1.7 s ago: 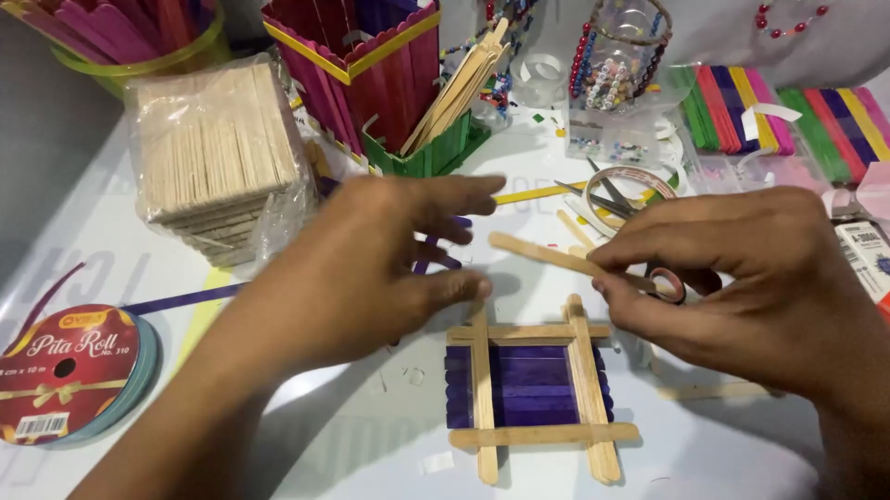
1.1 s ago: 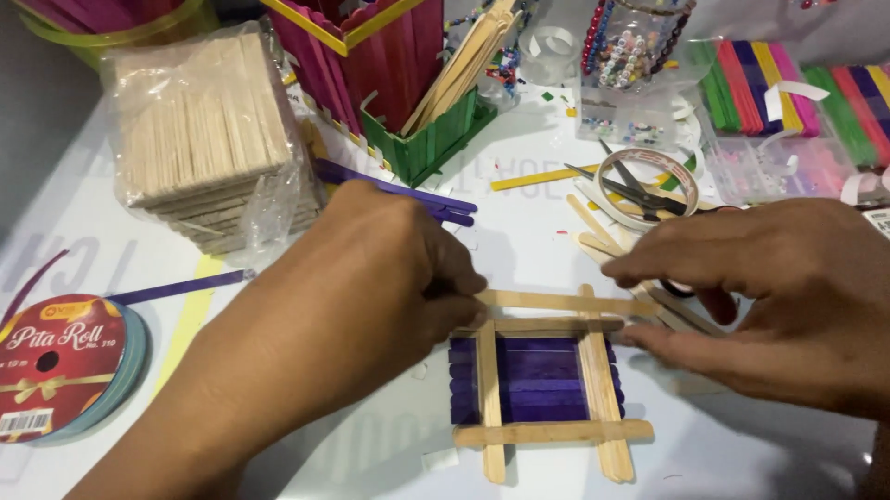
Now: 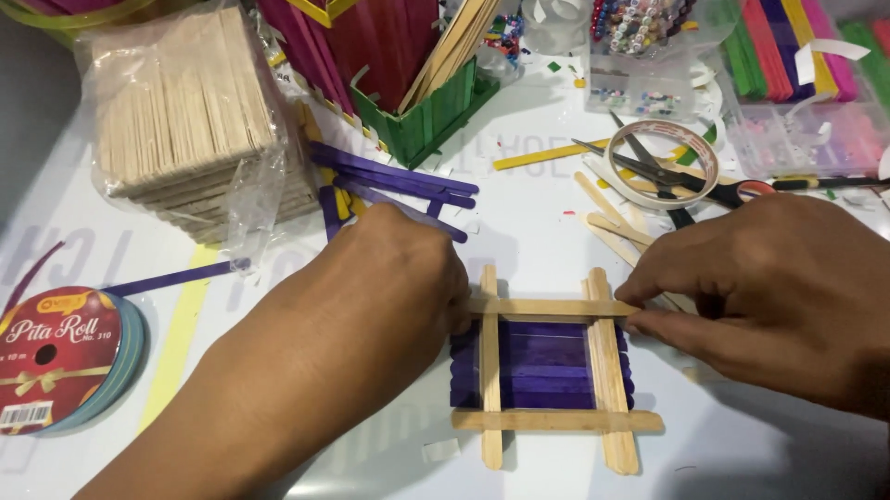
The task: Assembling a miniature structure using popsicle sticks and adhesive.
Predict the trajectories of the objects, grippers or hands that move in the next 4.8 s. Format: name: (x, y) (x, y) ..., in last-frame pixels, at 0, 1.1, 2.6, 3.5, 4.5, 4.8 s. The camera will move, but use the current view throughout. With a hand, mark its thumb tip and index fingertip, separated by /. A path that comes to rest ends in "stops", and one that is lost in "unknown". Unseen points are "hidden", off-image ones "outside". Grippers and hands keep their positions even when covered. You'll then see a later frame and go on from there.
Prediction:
left hand: (456, 297)/(412, 331) (404, 301)/(404, 348) (455, 304)/(407, 332) (528, 317)/(497, 332) (484, 292)/(436, 317) (487, 301)/(461, 319)
right hand: (636, 313)/(624, 311) (624, 316)/(615, 309) (613, 321)/(613, 316) (581, 325)/(564, 312) (628, 303)/(661, 312) (634, 277)/(658, 293)

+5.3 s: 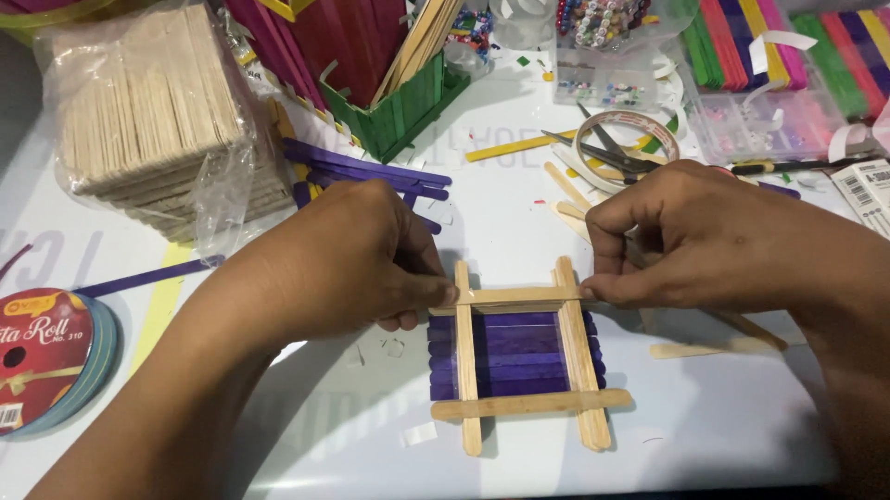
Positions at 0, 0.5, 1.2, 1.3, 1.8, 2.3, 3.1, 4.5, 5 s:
popsicle stick frame with purple base: (517, 356) (517, 356) (512, 354) (511, 345) (517, 338) (529, 301) (547, 163) (536, 170) (531, 179)
left hand: (445, 297)/(424, 321) (451, 331)/(402, 325) (436, 422)/(421, 386) (425, 398)/(415, 372) (413, 315)/(375, 322) (528, 267)/(479, 187) (488, 194)/(498, 144) (495, 206)/(496, 155) (506, 220)/(509, 172)
right hand: (600, 293)/(623, 304) (535, 395)/(583, 382) (533, 410)/(592, 395) (536, 395)/(589, 377) (586, 291)/(596, 295) (582, 213)/(565, 185) (621, 178)/(589, 148) (604, 196)/(582, 173) (597, 192)/(577, 185)

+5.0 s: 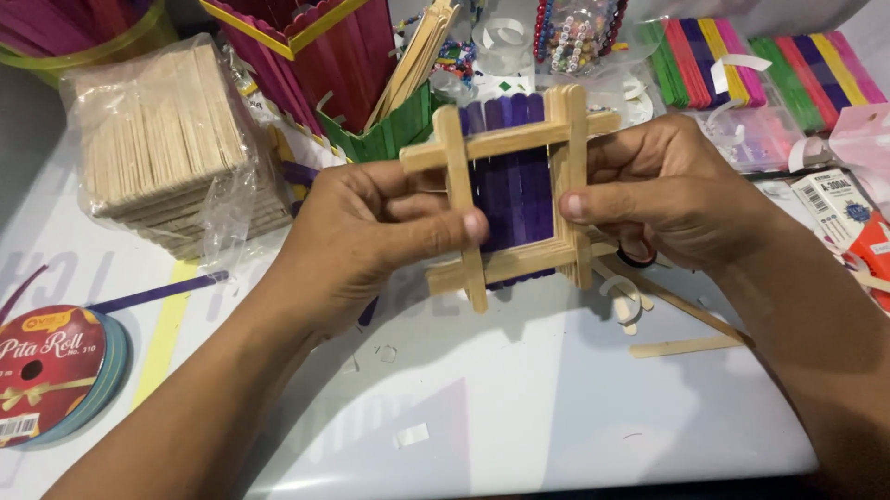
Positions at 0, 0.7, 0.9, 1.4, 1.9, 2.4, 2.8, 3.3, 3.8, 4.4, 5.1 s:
popsicle stick frame with purple base: (510, 194) (547, 232) (531, 295) (486, 315) (496, 314) (492, 323) (497, 325) (507, 324) (508, 334) stops
pale wooden popsicle stick: hidden hidden hidden hidden hidden hidden (583, 221) (583, 221) (602, 236) (616, 263) (556, 186)
left hand: (485, 231)/(489, 189) (373, 134)/(436, 110) (452, 190)/(460, 191) (390, 324)/(416, 315) (407, 345)/(389, 333) (399, 369)/(390, 357) (402, 269)/(379, 289) (401, 283)/(380, 300) (411, 273)/(408, 294) (383, 248)/(386, 262) (548, 313)/(544, 261)
right hand: (570, 205)/(553, 200) (594, 208)/(566, 215) (564, 274)/(540, 275) (583, 317)/(598, 312) (567, 291)/(579, 299) (595, 306)/(585, 283) (585, 246)/(587, 213) (620, 212)/(629, 230) (602, 248)/(624, 260) (620, 260)/(627, 268) (559, 226)/(563, 219)

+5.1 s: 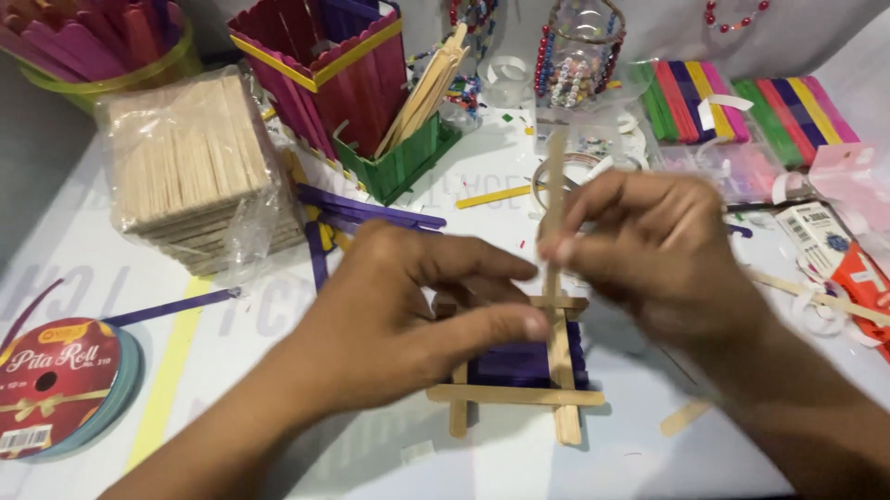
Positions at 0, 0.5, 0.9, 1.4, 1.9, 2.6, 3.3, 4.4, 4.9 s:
popsicle stick frame with purple base: (512, 356) (512, 356) (512, 356) (522, 350) (497, 352) (496, 368) stops
pale wooden popsicle stick: (553, 215) (483, 331) (497, 368) (651, 157) (612, 258) (611, 266) (611, 266) hidden hidden
darker tan popsicle stick: (686, 344) (686, 344) (686, 344) (686, 344) (686, 344) hidden hidden (520, 260) (477, 278)
light cream popsicle stick: hidden hidden hidden (619, 289) (619, 289) (623, 283) (656, 248) (549, 264) (549, 264)
left hand: (546, 333)/(542, 284) (485, 380)/(455, 390) (473, 407)/(463, 414) (532, 356)/(499, 362) (458, 352)/(417, 376) (448, 366)/(427, 383) (420, 273)/(458, 240) (479, 275)/(459, 317) (430, 306)/(368, 336)
right hand: (555, 252)/(560, 245) (525, 260)/(502, 225) (568, 325)/(557, 287) (731, 173)/(742, 163) (687, 330)/(693, 319) (688, 313)/(664, 292) (736, 246)/(735, 246) (559, 281)/(552, 250) (543, 287)/(536, 268)

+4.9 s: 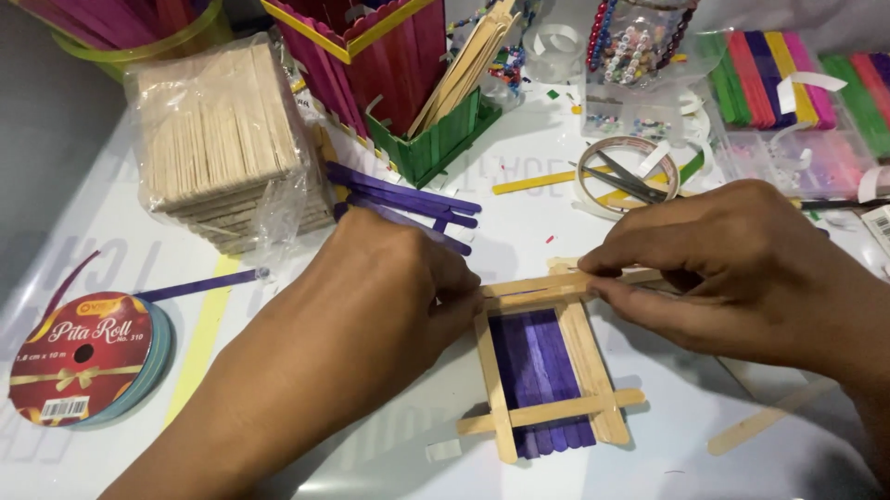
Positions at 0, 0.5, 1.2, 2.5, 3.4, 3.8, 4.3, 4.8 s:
darker tan popsicle stick: (531, 285) (528, 297) (531, 298) (530, 303) (526, 307) (536, 306) (538, 306) (531, 314)
left hand: (469, 304)/(404, 335) (466, 304)/(451, 324) (442, 307)/(400, 342) (401, 294)/(387, 322) (405, 309)/(401, 329) (458, 345)/(429, 340) (475, 323)/(464, 328) (475, 320)/(460, 336)
right hand: (596, 291)/(589, 269) (588, 303)/(579, 291) (590, 307)/(576, 298) (603, 312)/(585, 299) (587, 311)/(581, 310) (591, 307)/(582, 310) (617, 298)/(585, 291) (589, 314)/(561, 324)

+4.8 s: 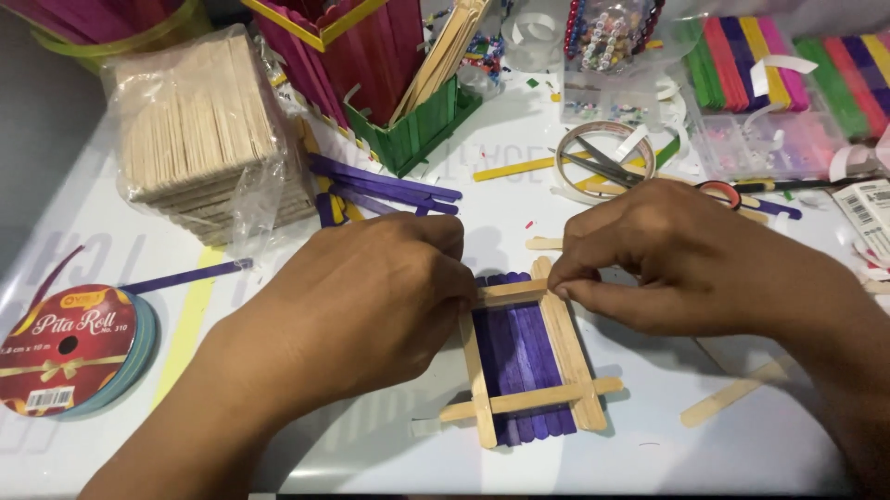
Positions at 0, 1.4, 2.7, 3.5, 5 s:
darker tan popsicle stick: (508, 290) (508, 274) (503, 267) stops
light wooden popsicle stick: (737, 390) (737, 390) (654, 365) (532, 366) (522, 372)
left hand: (454, 299)/(441, 315) (427, 281)/(403, 297) (458, 246)/(449, 244) (402, 356)/(366, 388) (400, 374)/(394, 400)
right hand: (564, 289)/(539, 300) (564, 273)/(568, 279) (704, 379)/(712, 379) (619, 396)/(606, 365) (590, 382)/(582, 364)

